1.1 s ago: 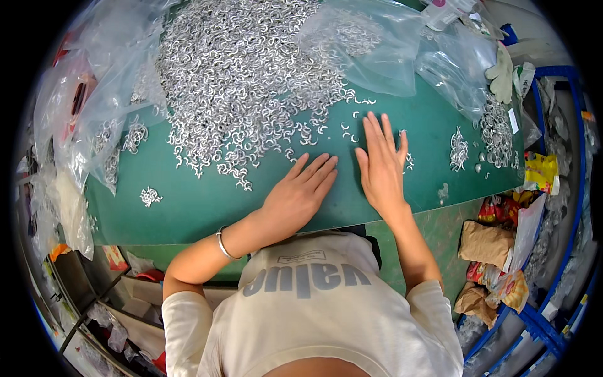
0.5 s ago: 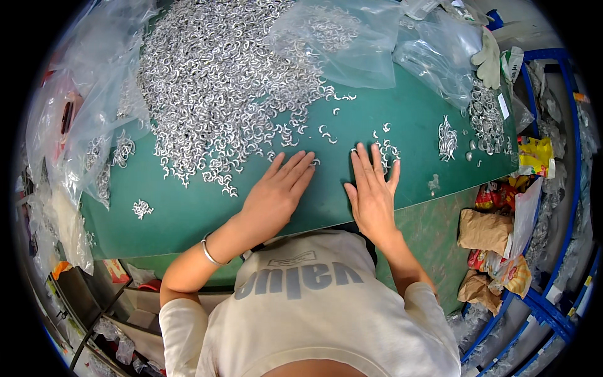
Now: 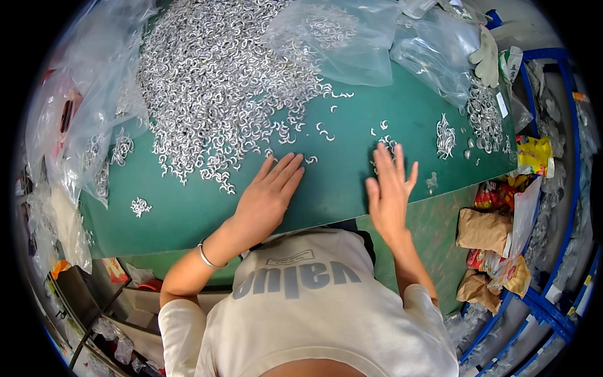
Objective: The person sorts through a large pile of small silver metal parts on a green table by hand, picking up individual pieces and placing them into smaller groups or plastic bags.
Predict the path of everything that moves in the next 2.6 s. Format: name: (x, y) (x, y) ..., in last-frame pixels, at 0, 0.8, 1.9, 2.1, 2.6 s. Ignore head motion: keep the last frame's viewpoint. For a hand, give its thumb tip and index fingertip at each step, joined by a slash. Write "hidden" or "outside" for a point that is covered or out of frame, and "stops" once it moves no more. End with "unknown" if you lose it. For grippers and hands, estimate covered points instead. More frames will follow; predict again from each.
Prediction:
small curved silver metal part: hidden (354, 164) (340, 158) stops
right hand: (369, 177)/(379, 150) (352, 191)/(360, 162) (349, 178)/(363, 147) (345, 179)/(360, 148) (331, 215)/(340, 182)

